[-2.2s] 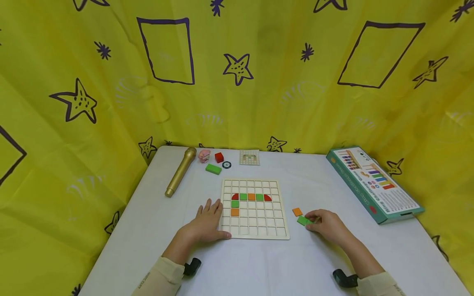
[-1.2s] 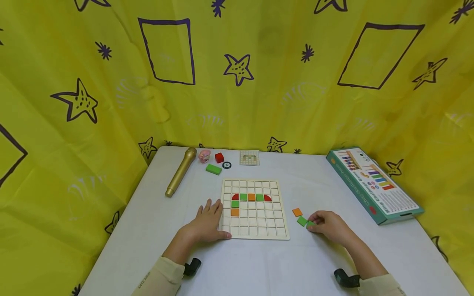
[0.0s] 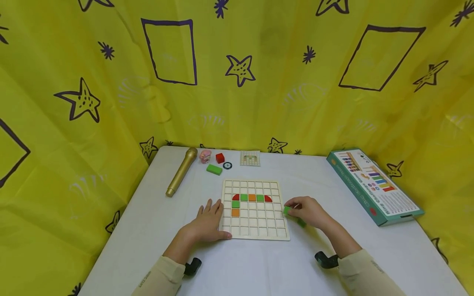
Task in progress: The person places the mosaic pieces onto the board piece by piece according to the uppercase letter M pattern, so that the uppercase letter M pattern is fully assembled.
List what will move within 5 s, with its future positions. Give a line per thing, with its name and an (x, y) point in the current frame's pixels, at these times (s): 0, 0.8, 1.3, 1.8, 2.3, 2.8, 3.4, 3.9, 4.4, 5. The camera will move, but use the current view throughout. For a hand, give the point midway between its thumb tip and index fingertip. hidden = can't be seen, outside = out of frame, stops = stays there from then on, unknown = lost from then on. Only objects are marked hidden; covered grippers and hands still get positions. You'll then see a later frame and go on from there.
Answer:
green square mosaic tile: (287, 210) (267, 209) (263, 206) (258, 205) (254, 204) stops
right hand: (290, 210) (271, 209) (266, 205) (261, 203) (257, 203) (255, 204) (254, 205) (256, 206) (256, 207) (261, 204)

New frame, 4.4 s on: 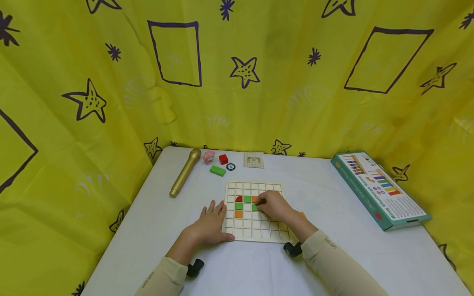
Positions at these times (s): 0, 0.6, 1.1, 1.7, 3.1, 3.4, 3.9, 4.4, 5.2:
right hand: (259, 208) (264, 206) (273, 206) (284, 207) (309, 223) (309, 225) (309, 226) (309, 226) (304, 222)

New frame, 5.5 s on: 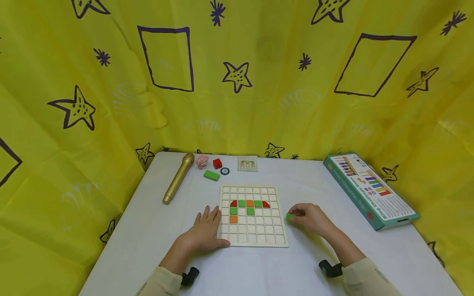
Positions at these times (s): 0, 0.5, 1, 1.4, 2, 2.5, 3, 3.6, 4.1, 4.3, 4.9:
green square mosaic tile: (289, 217) (281, 212) (274, 209) (270, 210) stops
right hand: (293, 218) (285, 211) (277, 209) (273, 209) (270, 211) (271, 212) (271, 213) (272, 212) (279, 209) (281, 209) (291, 210)

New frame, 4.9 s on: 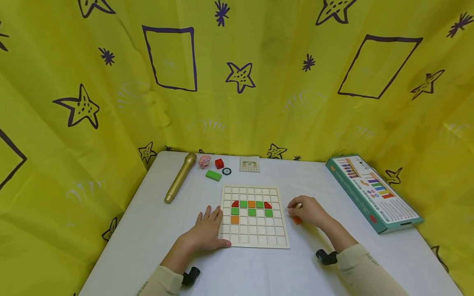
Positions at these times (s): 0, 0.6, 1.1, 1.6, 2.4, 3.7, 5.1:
orange square mosaic tile: (298, 220) (298, 220) (298, 220) (297, 219) (298, 220) (286, 217) (271, 220)
right hand: (292, 212) (300, 215) (303, 218) (301, 220) (301, 222) (290, 215) (274, 219)

